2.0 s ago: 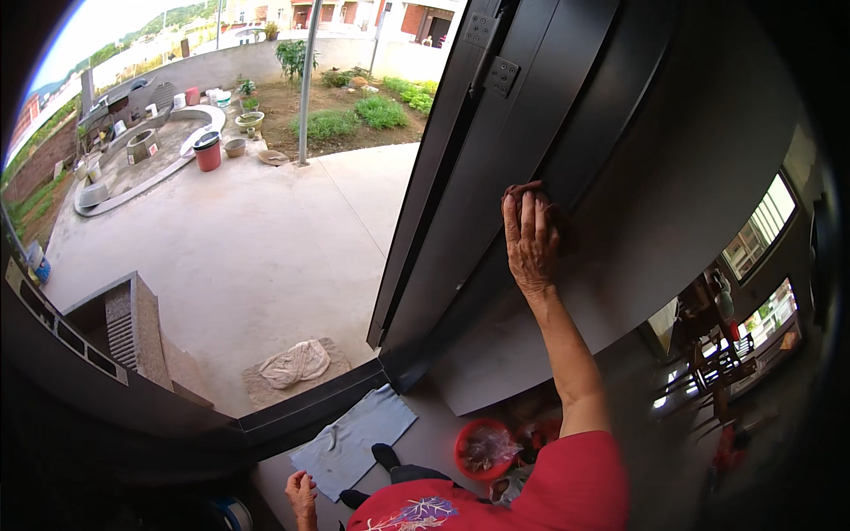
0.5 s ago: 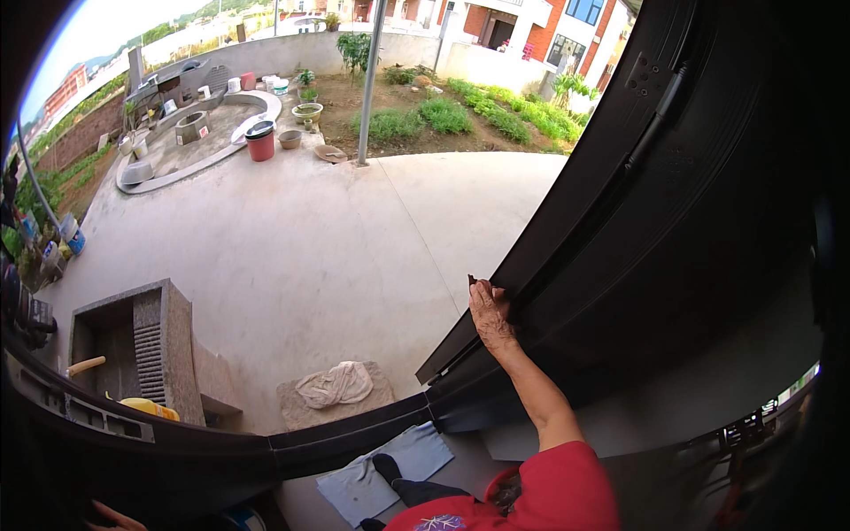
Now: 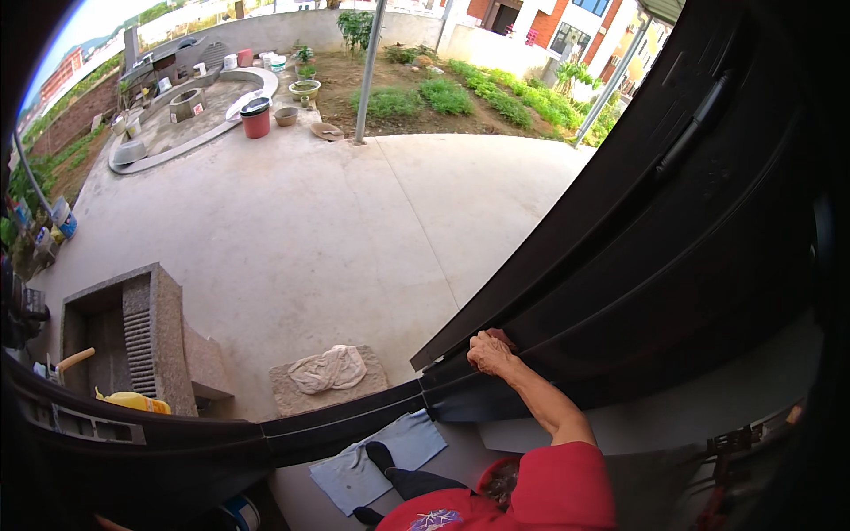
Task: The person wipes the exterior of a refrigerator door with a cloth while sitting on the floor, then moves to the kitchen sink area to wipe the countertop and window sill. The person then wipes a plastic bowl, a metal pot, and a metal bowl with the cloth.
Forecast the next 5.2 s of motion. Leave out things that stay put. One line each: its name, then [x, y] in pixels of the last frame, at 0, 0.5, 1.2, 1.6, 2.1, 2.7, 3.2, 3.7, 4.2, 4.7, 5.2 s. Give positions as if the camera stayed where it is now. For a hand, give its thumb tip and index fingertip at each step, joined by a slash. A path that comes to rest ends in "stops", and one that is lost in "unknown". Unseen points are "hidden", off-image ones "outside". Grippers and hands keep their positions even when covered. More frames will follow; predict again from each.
brown cleaning cloth: [497, 340] [463, 319] hidden [77, 434] hidden [147, 492] [104, 451] [209, 436] [215, 498] hidden hidden
right hand: [477, 354]/[479, 352] [467, 339]/[465, 334] unknown

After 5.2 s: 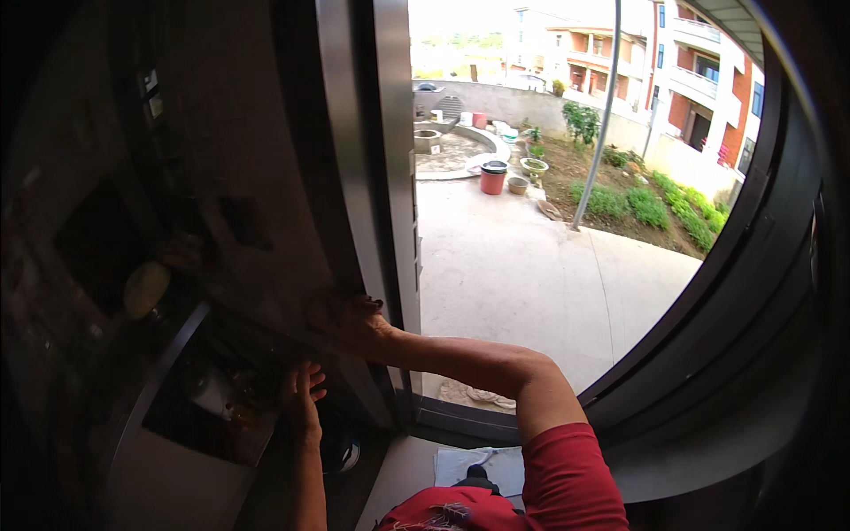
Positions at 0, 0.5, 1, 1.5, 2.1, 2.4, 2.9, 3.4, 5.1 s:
brown cleaning cloth: [339, 313] [332, 286] [343, 357] [363, 317] [334, 350] [341, 374] [340, 370] [282, 372] [323, 115]
left hand: [300, 369]/[306, 362] [308, 370]/[311, 365] [310, 405]/[311, 405] [309, 357]/[315, 350] [323, 356]/[334, 348] [344, 372]/[351, 358] [332, 369]/[343, 356] [298, 361]/[304, 350] [341, 112]/[332, 84]
right hand: [336, 318]/[316, 296] [309, 278]/[297, 251] [330, 356]/[320, 341] [327, 352]/[323, 331] [345, 347]/[345, 326] [337, 357]/[337, 327] [350, 352]/[350, 333] [280, 386]/[283, 370] [331, 242]/[337, 222]

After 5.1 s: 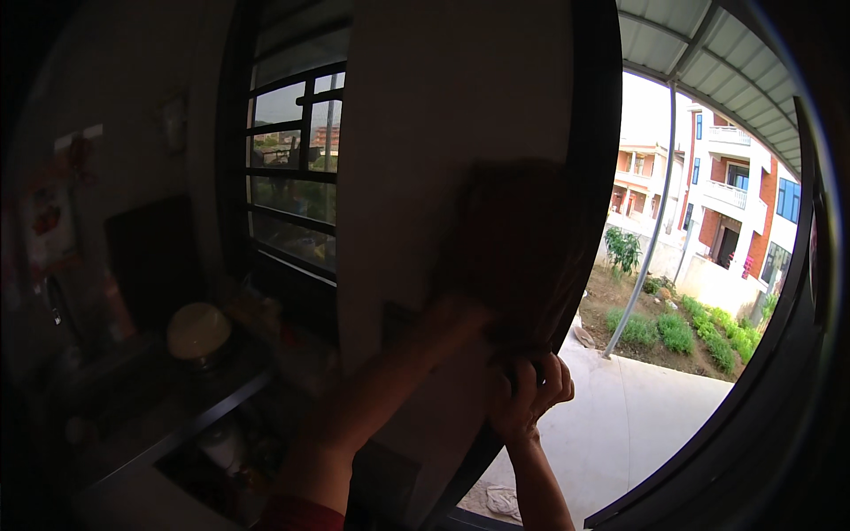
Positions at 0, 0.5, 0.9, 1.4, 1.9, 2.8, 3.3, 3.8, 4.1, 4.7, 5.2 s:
brown cleaning cloth: [505, 246] [365, 230] [347, 283] [468, 277] [397, 279] [418, 398] [364, 421] [444, 466] [391, 459] [307, 414] [336, 434]
left hand: [525, 249]/[519, 218] [401, 215]/[392, 192] [372, 275]/[366, 251] [469, 271]/[462, 239] [394, 289]/[384, 266] [440, 398]/[430, 373] [405, 420]/[394, 407] [483, 477]/[471, 467] [422, 468]/[412, 460] [323, 419]/[315, 411] [366, 452]/[368, 442]
right hand: [510, 374]/[524, 357] [521, 380]/[541, 357] [506, 375]/[531, 350] [515, 377]/[544, 353] [514, 371]/[541, 346] [509, 359]/[534, 336] [504, 363]/[528, 339] [510, 364]/[513, 350] [514, 361]/[516, 347] [519, 365]/[529, 349] [523, 365]/[531, 352]

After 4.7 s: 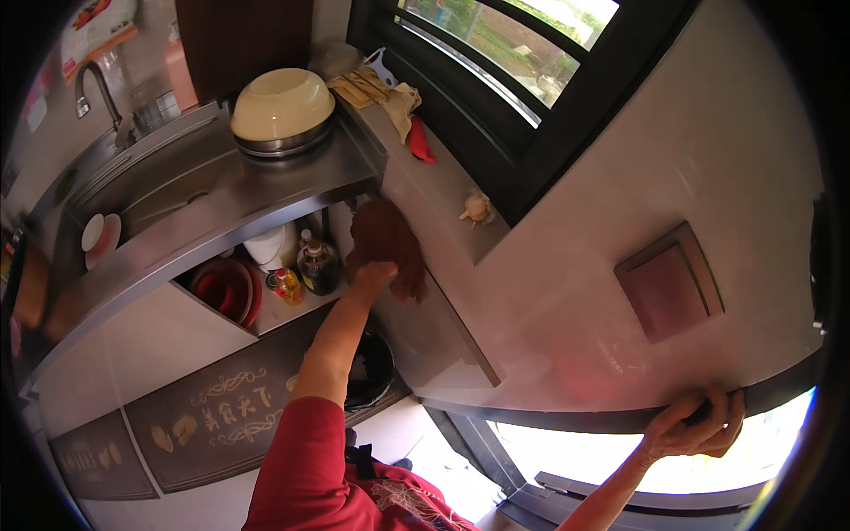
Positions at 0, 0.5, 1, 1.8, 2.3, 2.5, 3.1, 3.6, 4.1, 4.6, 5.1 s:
brown cleaning cloth: [386, 244] [412, 283] [486, 349] [443, 268] [400, 222] [408, 221] [461, 228] [441, 249] [459, 223] [451, 227] [463, 255]
garlic bulb: [477, 208] [477, 208] [477, 208] [477, 208] [477, 208] [461, 210] [547, 295] [554, 292] [554, 292] [553, 286] [555, 293]
left hand: [405, 259]/[398, 243] [437, 321]/[443, 307] [515, 352]/[509, 343] [458, 286]/[463, 268] [423, 243]/[431, 228] [422, 239]/[433, 228] [449, 274]/[444, 271] [449, 276]/[459, 268] [473, 247]/[473, 244] [446, 255]/[448, 252] [477, 284]/[475, 285]
right hand: [709, 393]/[724, 382] [708, 394]/[720, 385] [706, 382]/[714, 378] [703, 393]/[713, 388] [461, 227]/[458, 198] [469, 223]/[469, 203] [532, 316]/[533, 275] [543, 307]/[546, 272] [545, 304]/[549, 270] [542, 301]/[546, 265] [550, 307]/[551, 272]

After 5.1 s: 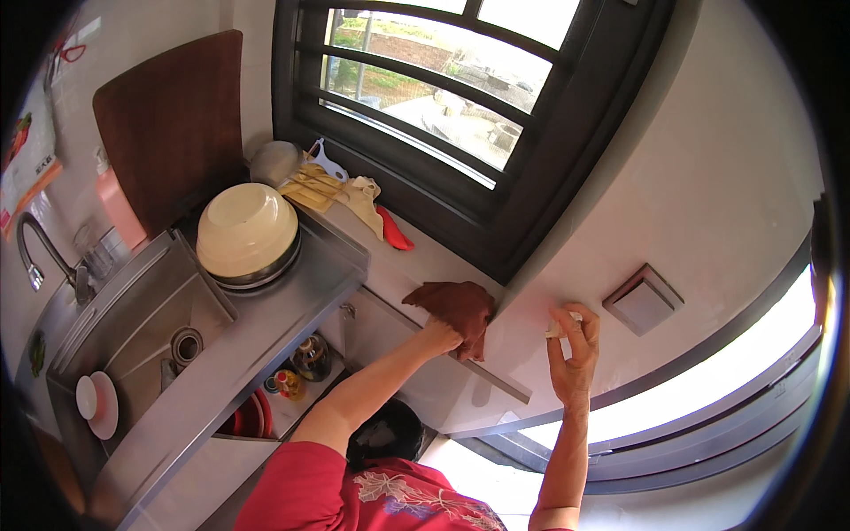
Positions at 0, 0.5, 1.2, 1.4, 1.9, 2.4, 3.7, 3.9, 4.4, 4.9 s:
brown cleaning cloth: [456, 309] [433, 278] [403, 281] [418, 303] [415, 299] [411, 295] [581, 40] [597, 45] [722, 64] [619, 189]
garlic bulb: [559, 325] [555, 321] [542, 322] [482, 308] [473, 290] [469, 275] stops
left hand: [478, 329]/[475, 330] [445, 287]/[441, 287] [426, 304]/[427, 295] [438, 310]/[440, 301] [434, 332]/[440, 309] [417, 276]/[432, 276] [347, 318]/[349, 277] stops
right hand: [558, 336]/[553, 314] [554, 334]/[548, 310] [541, 334]/[538, 311] [488, 319]/[482, 291] [474, 293]/[474, 278] [409, 314]/[417, 275] [586, 64]/[594, 23] [599, 80]/[615, 44] [675, 47]/[675, 27] [588, 206]/[594, 189]

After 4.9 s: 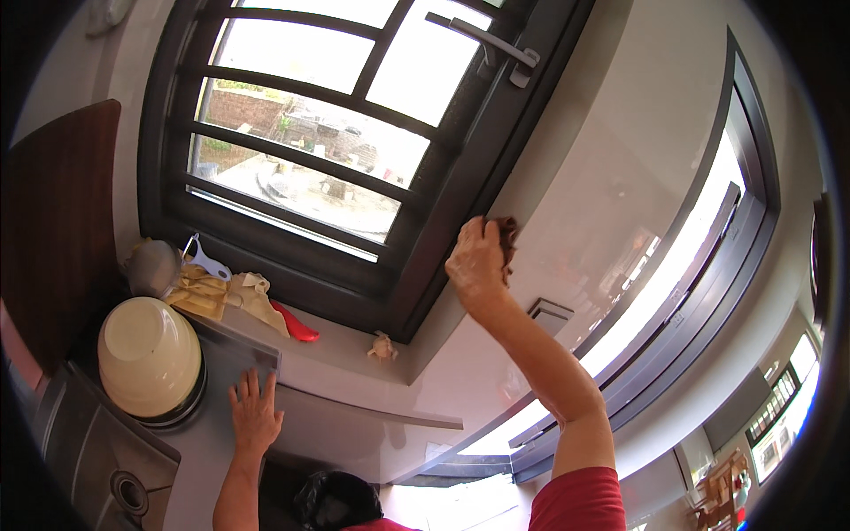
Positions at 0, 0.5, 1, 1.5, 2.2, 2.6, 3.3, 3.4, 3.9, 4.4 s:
brown cleaning cloth: [501, 243] [493, 255] [440, 342] [337, 360] [346, 363] [282, 373] [256, 424] [270, 467] [327, 527] outside
left hand: [281, 414]/[271, 378] [280, 415]/[270, 378] [267, 407]/[272, 375] [270, 404]/[269, 377] [273, 404]/[265, 379] [275, 411]/[264, 388] [249, 448]/[223, 417] [236, 438]/[214, 415] [321, 511]/[300, 490] outside
right hand: [477, 263]/[479, 247] [470, 262]/[471, 251] [417, 354]/[419, 351] [350, 370]/[343, 349] [357, 370]/[353, 360] [294, 381]/[281, 363] [269, 430]/[252, 414] [263, 454]/[240, 440] [312, 513]/[298, 509] outside

